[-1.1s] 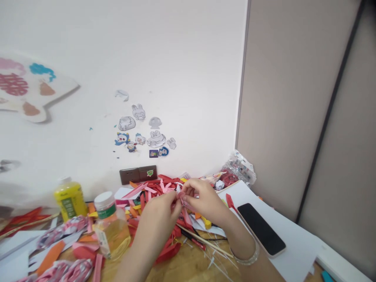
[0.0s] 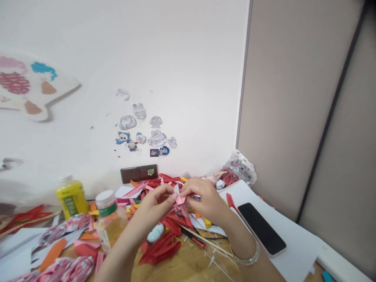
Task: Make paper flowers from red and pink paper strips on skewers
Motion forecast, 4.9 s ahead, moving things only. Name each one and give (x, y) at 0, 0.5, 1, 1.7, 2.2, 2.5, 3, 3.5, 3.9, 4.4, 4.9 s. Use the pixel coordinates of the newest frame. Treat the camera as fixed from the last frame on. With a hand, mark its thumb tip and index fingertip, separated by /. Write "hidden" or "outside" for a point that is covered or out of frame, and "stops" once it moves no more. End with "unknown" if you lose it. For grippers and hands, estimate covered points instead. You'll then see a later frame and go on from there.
pink folded paper flower: (180, 200) (178, 201) (173, 203) (173, 202) (180, 197) (183, 195) (178, 192) (178, 190) (179, 189) (180, 191) (180, 195)
left hand: (182, 193)/(177, 199) (182, 193)/(178, 198) (177, 187)/(168, 196) (176, 185)/(168, 194) (178, 192)/(174, 190) (183, 195)/(182, 194) (180, 188)/(178, 191) (179, 189)/(176, 186) (178, 193)/(177, 191) (178, 195)/(177, 192) (175, 196)/(177, 201)
right hand: (185, 196)/(181, 202) (182, 197)/(180, 201) (177, 203)/(176, 211) (178, 200)/(172, 204) (185, 187)/(184, 182) (182, 191)/(180, 183) (184, 188)/(176, 182) (183, 189)/(177, 185) (186, 190)/(181, 190) (186, 191)/(181, 192) (186, 193)/(181, 195)

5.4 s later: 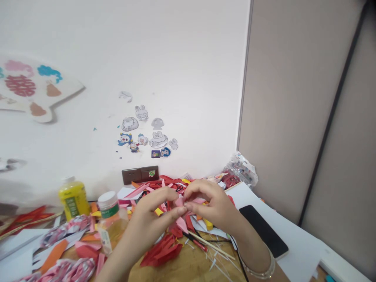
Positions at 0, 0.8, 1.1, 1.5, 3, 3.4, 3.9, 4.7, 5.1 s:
pink folded paper flower: (180, 207) (178, 218) (176, 217) (175, 215) (172, 215) (169, 214) (169, 214) (168, 214) (167, 211)
left hand: (186, 205)/(182, 211) (181, 204)/(168, 214) (180, 201)/(173, 208) (174, 200)/(167, 210) (177, 195)/(173, 199) (175, 193)/(168, 199) (175, 191)/(167, 199) (175, 191)/(167, 200) (167, 186)/(164, 195)
right hand: (185, 204)/(184, 204) (184, 204)/(184, 207) (182, 201)/(183, 205) (180, 201)/(183, 209) (180, 206)/(178, 212) (177, 207)/(172, 219) (175, 207)/(165, 211) (176, 207)/(167, 213) (176, 212)/(163, 208)

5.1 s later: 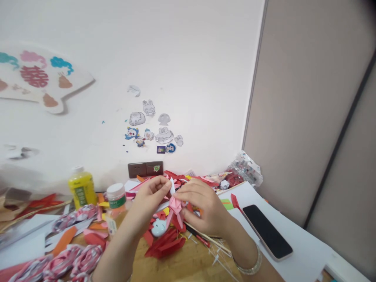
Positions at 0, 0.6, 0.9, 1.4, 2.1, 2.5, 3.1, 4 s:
pink folded paper flower: (175, 204) (179, 191) (181, 193) (191, 194) (189, 189) (190, 194) (191, 203) (188, 208)
left hand: (175, 181)/(171, 189) (172, 174)/(171, 181) (174, 178)/(175, 181) (191, 192)/(190, 191) (187, 191)/(186, 188) (188, 196)/(187, 202) (191, 196)/(187, 198) (187, 195)/(184, 200)
right hand: (184, 206)/(171, 201) (190, 185)/(191, 176) (189, 188)/(185, 187) (193, 186)/(189, 188) (195, 187)/(191, 189) (195, 195)/(192, 198) (198, 205)/(194, 196) (191, 198)/(196, 199)

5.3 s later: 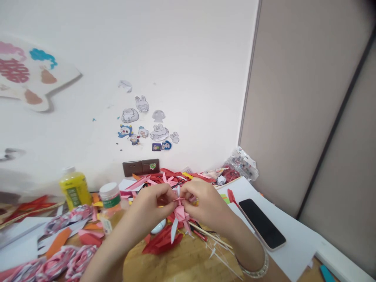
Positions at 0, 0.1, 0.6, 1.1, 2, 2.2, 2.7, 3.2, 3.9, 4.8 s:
pink folded paper flower: (180, 211) (179, 212) (176, 215) (177, 215) (173, 214) (171, 213) (174, 200) (182, 197) (181, 196) (182, 201)
left hand: (176, 202)/(174, 208) (175, 203)/(175, 208) (175, 208)/(174, 209) (172, 195)/(174, 195) (172, 191)/(165, 201) (171, 189)/(164, 200) (164, 187)/(166, 189) (179, 192)/(181, 193) (180, 187)/(177, 188) (180, 194)/(179, 198)
right hand: (186, 201)/(182, 204) (186, 202)/(181, 205) (184, 206)/(177, 208) (181, 203)/(175, 206) (179, 203)/(168, 208) (176, 205)/(166, 211) (188, 188)/(179, 181) (183, 191)/(184, 188) (184, 191)/(185, 188) (183, 193)/(185, 197)

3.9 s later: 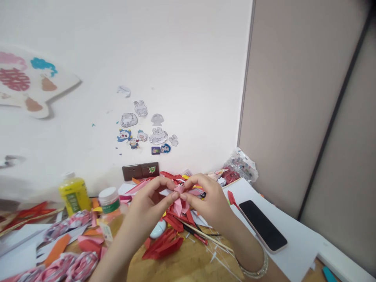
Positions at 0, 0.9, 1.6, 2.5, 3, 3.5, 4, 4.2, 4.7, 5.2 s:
pink folded paper flower: (180, 200) (181, 205) (181, 209) (181, 208) (180, 209) (179, 216) (181, 219) (181, 218) (176, 203) (175, 207)
left hand: (179, 190)/(176, 192) (179, 197)/(178, 202) (182, 203)/(181, 206) (177, 203)/(178, 208) (179, 194)/(177, 201) (178, 200)/(171, 203) (183, 202)/(175, 204) (180, 195)/(175, 201) (174, 185)/(170, 195) (176, 189)/(169, 199)
right hand: (183, 194)/(183, 192) (182, 196)/(184, 200) (184, 201)/(183, 203) (184, 203)/(182, 204) (182, 200)/(179, 203) (181, 207)/(176, 211) (186, 210)/(173, 218) (186, 209)/(175, 214) (180, 196)/(172, 193) (184, 200)/(172, 201)

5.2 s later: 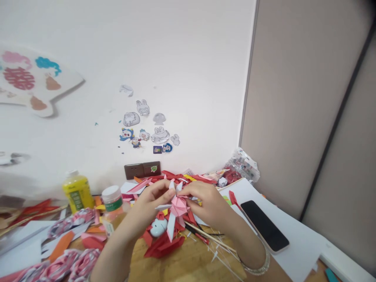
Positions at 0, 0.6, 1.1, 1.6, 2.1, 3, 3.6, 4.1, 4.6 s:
left hand: (178, 188)/(171, 198) (167, 181)/(176, 187) (181, 189)/(175, 185) (181, 192)/(177, 181) (179, 183)/(184, 176) (181, 189)/(180, 183) (176, 188)/(173, 181) (172, 183)/(169, 177) (170, 183)/(166, 176)
right hand: (187, 199)/(174, 200) (185, 201)/(173, 201) (185, 199)/(171, 205) (188, 201)/(167, 201) (181, 195)/(172, 197) (180, 201)/(168, 197) (178, 205)/(162, 203) (177, 208)/(165, 198) (179, 208)/(171, 200)

